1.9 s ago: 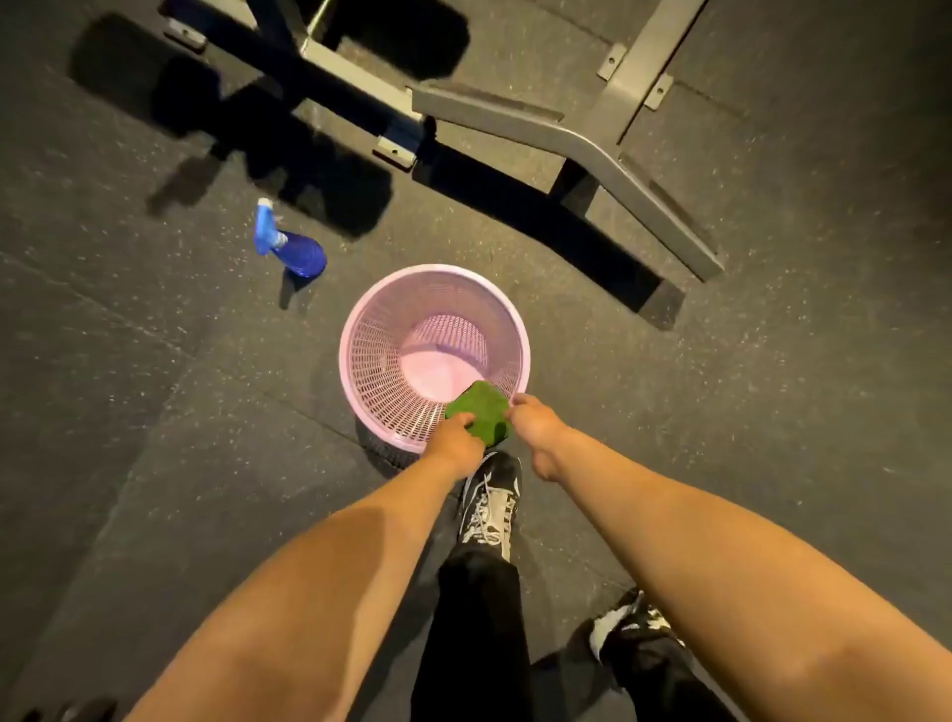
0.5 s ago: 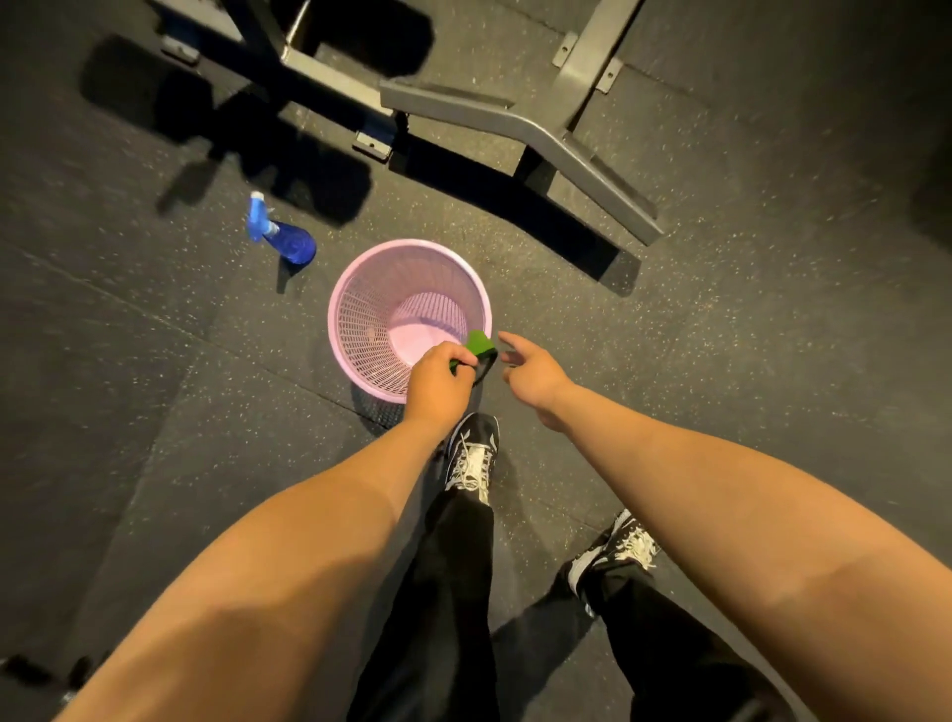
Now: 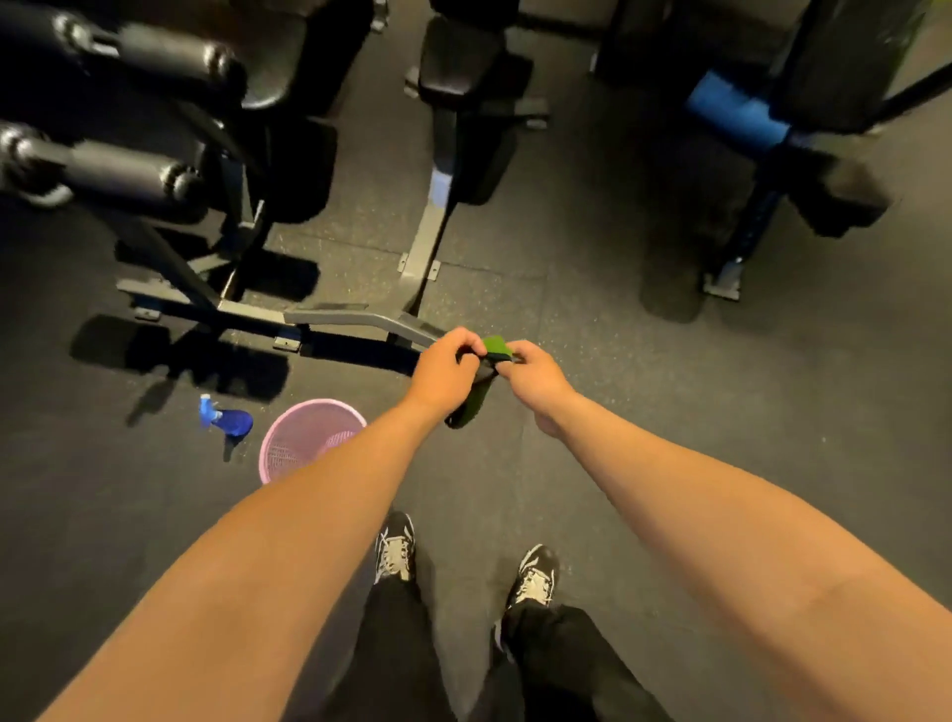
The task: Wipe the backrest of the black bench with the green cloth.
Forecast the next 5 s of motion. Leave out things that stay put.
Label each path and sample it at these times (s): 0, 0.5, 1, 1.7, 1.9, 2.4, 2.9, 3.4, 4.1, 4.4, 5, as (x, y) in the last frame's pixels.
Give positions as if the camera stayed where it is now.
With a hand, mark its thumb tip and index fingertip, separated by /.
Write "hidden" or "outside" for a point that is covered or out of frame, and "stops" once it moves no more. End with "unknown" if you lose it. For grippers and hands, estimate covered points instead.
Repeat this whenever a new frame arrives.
green cloth: (483, 372) (900, 237) outside outside outside outside outside outside outside outside outside
left hand: (468, 358)/(482, 357) (908, 120)/(913, 108) outside outside outside outside outside outside outside outside outside
right hand: (502, 370)/(493, 358) outside/(936, 162) outside outside outside outside outside outside outside outside outside

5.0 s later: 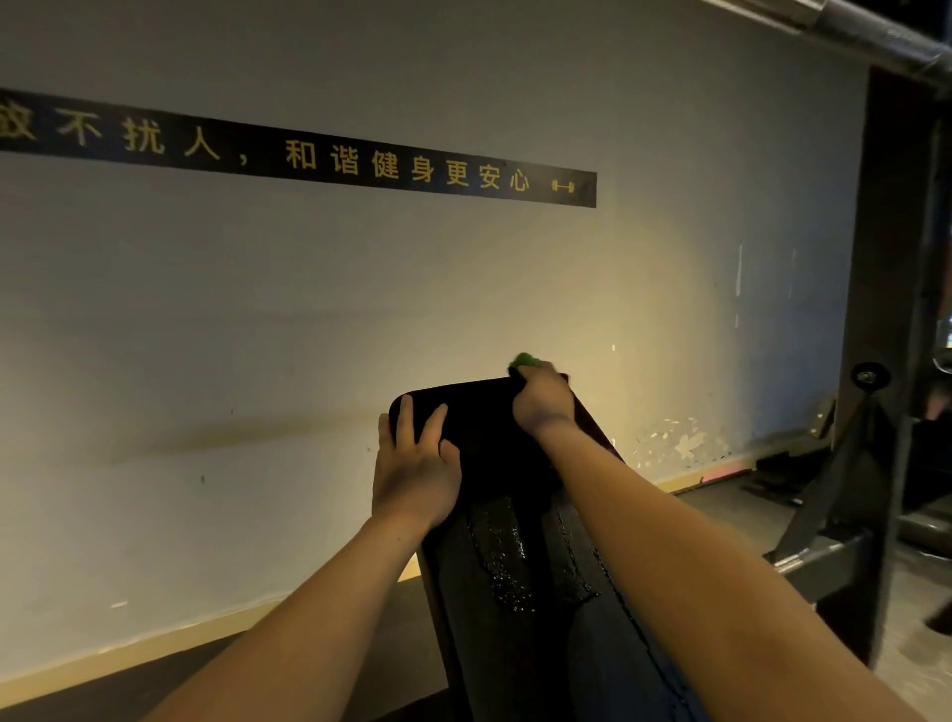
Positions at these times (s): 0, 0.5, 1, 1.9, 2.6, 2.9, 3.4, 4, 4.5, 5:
green cloth: (525, 365) (545, 372) (543, 387) (513, 387) (466, 403) (549, 394) (449, 398) (437, 423) (406, 414) (404, 419)
left hand: (441, 434)/(441, 400) (438, 433)/(436, 398) (437, 433)/(432, 399) (433, 431)/(420, 395) (433, 433)/(408, 395) (435, 430)/(424, 396) (434, 432)/(407, 390) (427, 442)/(399, 413) (422, 481)/(396, 446) (419, 487)/(393, 452)
right hand: (524, 392)/(514, 371) (545, 404)/(535, 377) (554, 430)/(528, 393) (518, 428)/(497, 384) (484, 450)/(450, 412) (539, 429)/(526, 403) (482, 439)/(439, 409) (466, 463)/(424, 437) (439, 446)/(391, 427) (421, 450)/(388, 424)

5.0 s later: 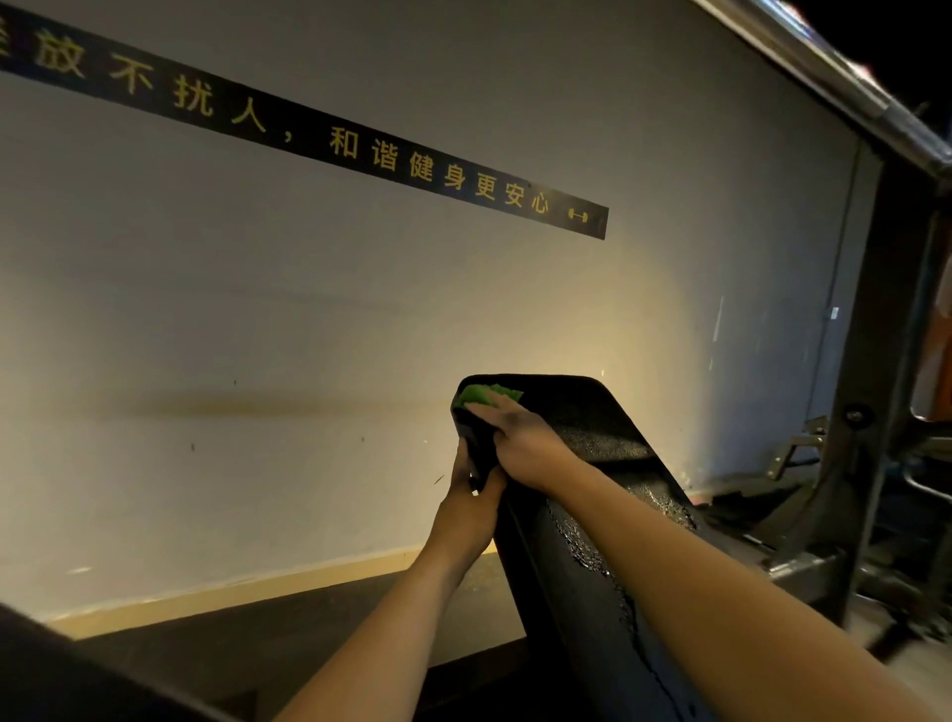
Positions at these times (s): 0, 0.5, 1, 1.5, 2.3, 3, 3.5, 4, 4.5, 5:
green cloth: (483, 396) (619, 433) (543, 422) (538, 415) (545, 420) (469, 457) (459, 392) (455, 418) (465, 452) (486, 378)
left hand: (502, 456)/(470, 425) (507, 463)/(471, 421) (506, 462)/(478, 415) (507, 466)/(501, 421) (511, 467)/(485, 412) (440, 460)/(435, 437) (459, 407)/(456, 390) (450, 432)/(449, 410) (471, 471)/(472, 458) (481, 383)/(494, 372)
right hand: (499, 426)/(466, 399) (617, 473)/(594, 433) (565, 467)/(530, 432) (546, 467)/(523, 425) (543, 455)/(521, 421) (514, 446)/(505, 404) (485, 458)/(493, 418) (502, 457)/(496, 429) (508, 456)/(495, 428) (506, 395)/(496, 399)

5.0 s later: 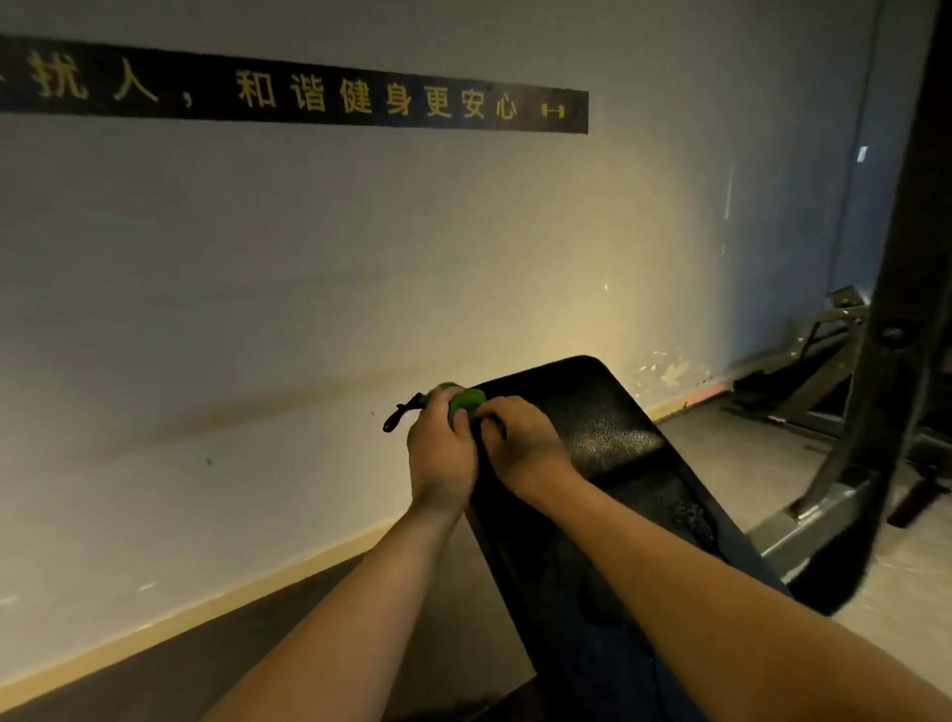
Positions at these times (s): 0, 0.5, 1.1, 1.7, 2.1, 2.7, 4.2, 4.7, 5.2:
green cloth: (461, 402) (532, 365) (580, 354) (591, 406) (574, 425) (616, 429) (537, 446) (577, 395) (624, 410)
left hand: (455, 411)/(469, 392) (530, 365)/(541, 360) (578, 343)/(584, 338) (622, 445)/(633, 425) (576, 471)/(558, 433) (562, 512)/(479, 446) stops
right hand: (487, 420)/(477, 422) (566, 398)/(564, 371) (593, 407)/(607, 375) (658, 429)/(644, 410) (579, 457)/(569, 426) (621, 462)/(603, 429) (565, 510)/(532, 461) (589, 443)/(570, 395) (648, 464)/(619, 425)

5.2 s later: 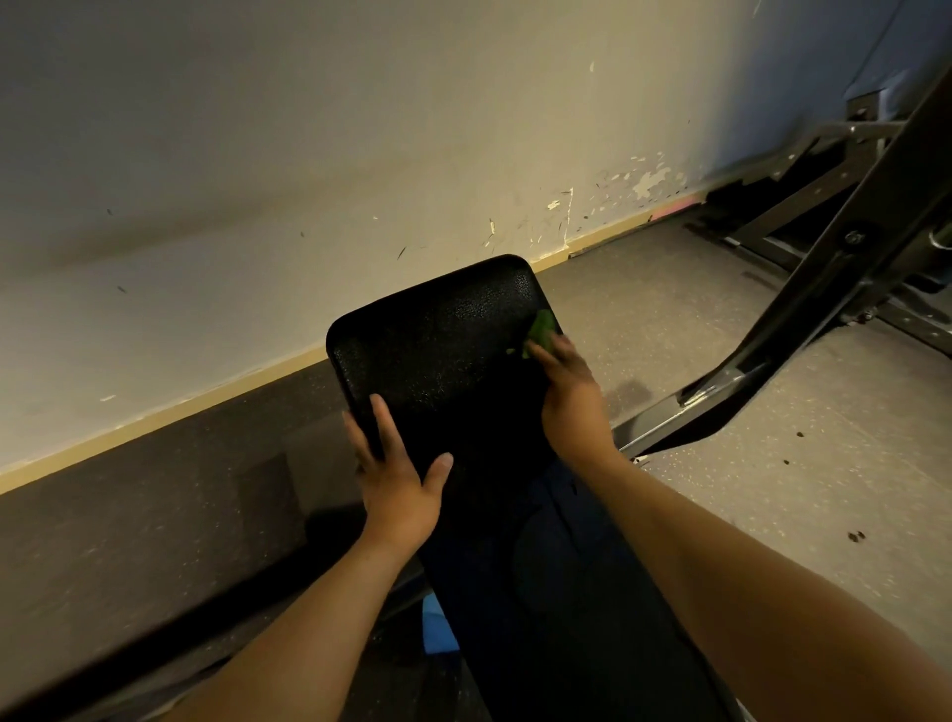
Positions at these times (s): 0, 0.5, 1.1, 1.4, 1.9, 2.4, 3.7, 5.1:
green cloth: (538, 332) (495, 379) (521, 380) (562, 374) (556, 393) (508, 406) (472, 424) (479, 461)
left hand: (451, 451)/(374, 393) (455, 448)/(380, 396) (456, 451)/(381, 397) (454, 450)/(383, 395) (438, 468)/(374, 400) (424, 473)/(342, 401) (415, 490)/(355, 437) (458, 538)/(409, 482)
right hand: (550, 390)/(531, 348) (517, 434)/(492, 395) (547, 436)/(520, 397) (551, 438)/(549, 380) (551, 446)/(556, 387) (505, 461)/(496, 407) (483, 469)/(461, 425) (490, 496)/(476, 465)

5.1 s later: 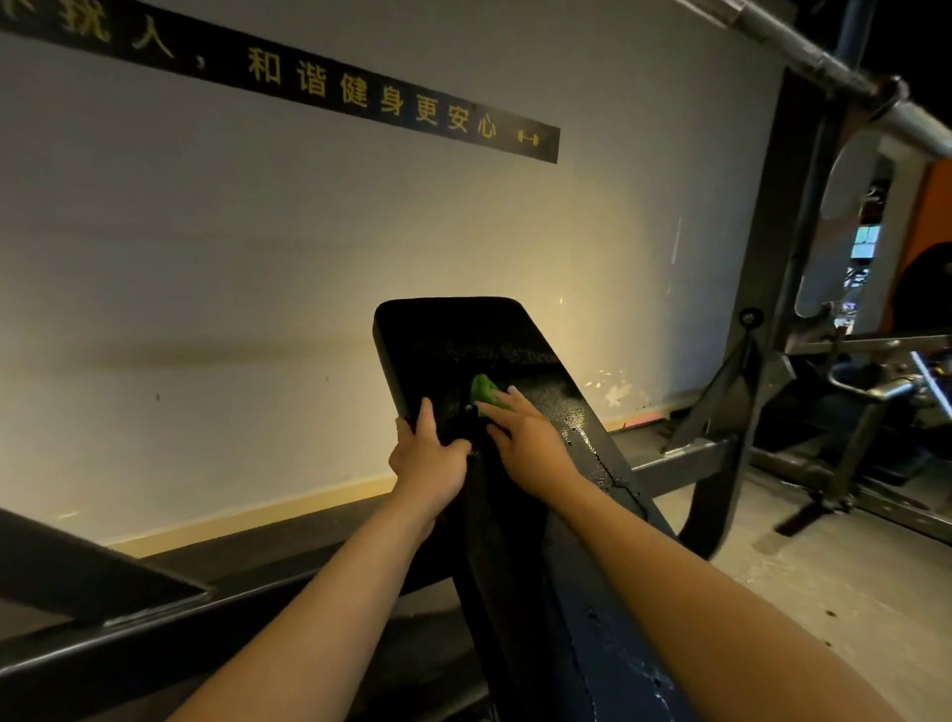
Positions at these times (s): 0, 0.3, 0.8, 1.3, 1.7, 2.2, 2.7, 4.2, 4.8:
green cloth: (483, 392) (588, 398) (536, 380) (463, 398) (453, 379) (413, 452) (404, 400) (401, 356) (407, 415)
left hand: (463, 438)/(425, 391) (470, 447)/(430, 400) (469, 446)/(430, 401) (468, 460)/(406, 404) (446, 475)/(419, 436) (419, 479)/(389, 433) (401, 373)/(401, 366) (397, 347)/(406, 367) (402, 396)/(412, 425)
right hand: (492, 426)/(480, 403) (589, 424)/(582, 405) (549, 417)/(531, 389) (484, 434)/(458, 406) (471, 412)/(448, 385) (435, 478)/(406, 407) (448, 431)/(442, 399) (443, 432)/(441, 407) (450, 445)/(444, 408)

